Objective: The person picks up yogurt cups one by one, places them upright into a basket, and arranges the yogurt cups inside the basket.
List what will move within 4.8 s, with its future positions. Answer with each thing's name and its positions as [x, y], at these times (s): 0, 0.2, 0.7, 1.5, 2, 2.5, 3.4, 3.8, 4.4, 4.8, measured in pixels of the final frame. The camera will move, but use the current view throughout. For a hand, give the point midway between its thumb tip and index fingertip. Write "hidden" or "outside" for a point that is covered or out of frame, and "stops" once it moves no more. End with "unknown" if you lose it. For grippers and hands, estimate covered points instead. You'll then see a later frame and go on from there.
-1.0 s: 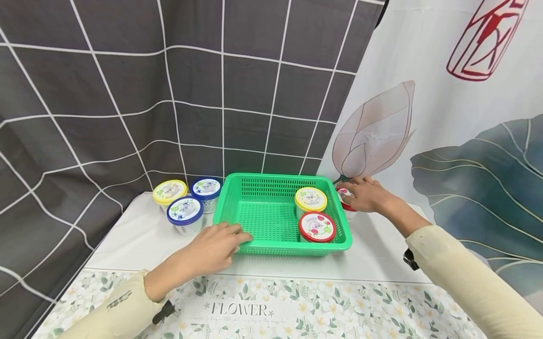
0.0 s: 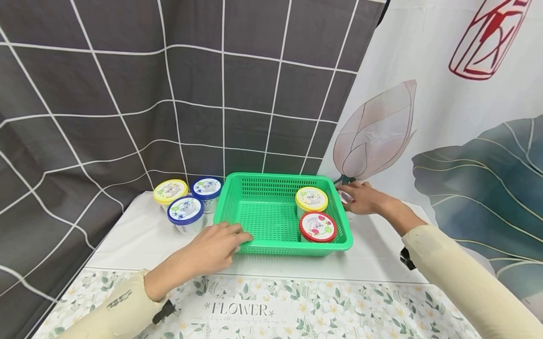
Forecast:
yogurt cup with red lid: [348, 201] [348, 201] [347, 200] [349, 200] [351, 200] [353, 197] [352, 180] [350, 175] [343, 176] [338, 179]
right hand: [342, 197] [342, 197] [342, 197] [345, 197] [348, 196] [350, 192] [351, 177] [347, 171] [340, 171] [336, 174]

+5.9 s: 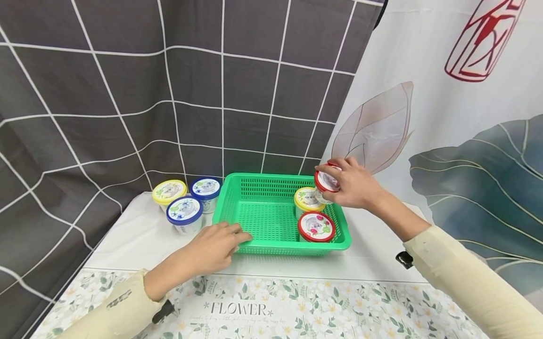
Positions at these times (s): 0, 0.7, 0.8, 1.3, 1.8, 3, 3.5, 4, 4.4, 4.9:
yogurt cup with red lid: [327, 184] [320, 187] [318, 187] [310, 190] [301, 196] [284, 206] [276, 213] [275, 217] [274, 220] [274, 222]
right hand: [324, 180] [315, 185] [315, 185] [306, 189] [296, 197] [279, 206] [270, 215] [268, 220] [267, 223] [267, 225]

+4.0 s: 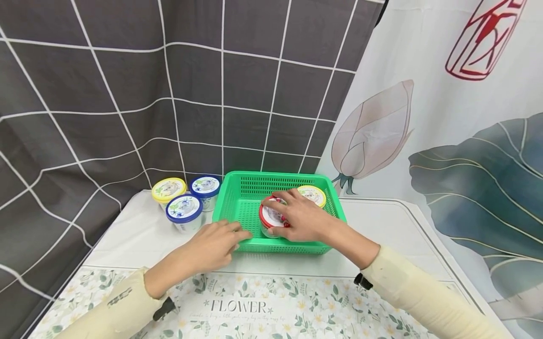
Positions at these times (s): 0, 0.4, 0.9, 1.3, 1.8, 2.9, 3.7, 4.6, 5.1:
left hand: [247, 243] [247, 243] [247, 243] [247, 243] [247, 243] [241, 226] [203, 204] [198, 205] [198, 206]
right hand: [268, 218] [267, 221] [267, 223] [267, 225] [268, 226] [317, 233] [325, 247] stops

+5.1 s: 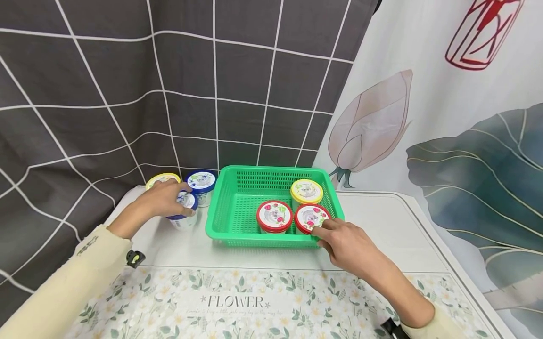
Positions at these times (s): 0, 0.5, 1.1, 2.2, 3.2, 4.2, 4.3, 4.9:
yogurt cup with blue lid: [182, 210] [180, 212] [179, 213] [169, 210] [184, 193] [206, 193] [209, 193] [223, 196]
left hand: [193, 203] [193, 206] [192, 207] [181, 203] [196, 188] [219, 187] [222, 188] [236, 190]

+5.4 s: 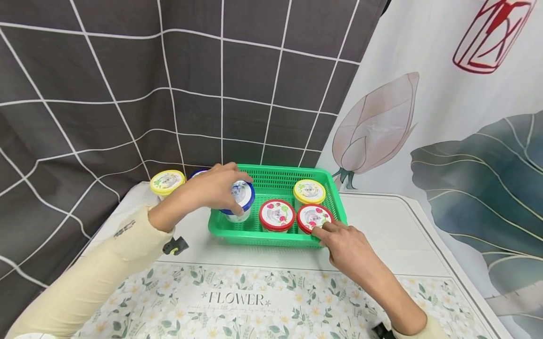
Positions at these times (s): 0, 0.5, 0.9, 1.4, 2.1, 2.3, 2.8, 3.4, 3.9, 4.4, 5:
yogurt cup with blue lid: [238, 202] [240, 207] [241, 211] [242, 214] stops
left hand: [250, 198] [254, 205] [254, 211] [256, 214] [257, 217] [257, 217] [258, 217] [259, 214] [256, 204] [242, 195] [224, 183]

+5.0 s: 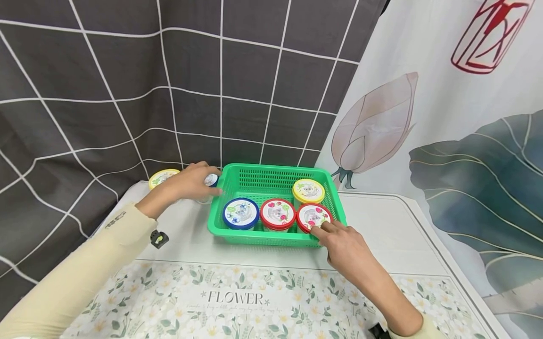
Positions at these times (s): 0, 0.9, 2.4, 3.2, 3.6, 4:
yogurt cup with yellow lid: [162, 179] [162, 179] [169, 187] [167, 188] stops
left hand: [224, 183] [198, 183] [180, 181] [177, 181] stops

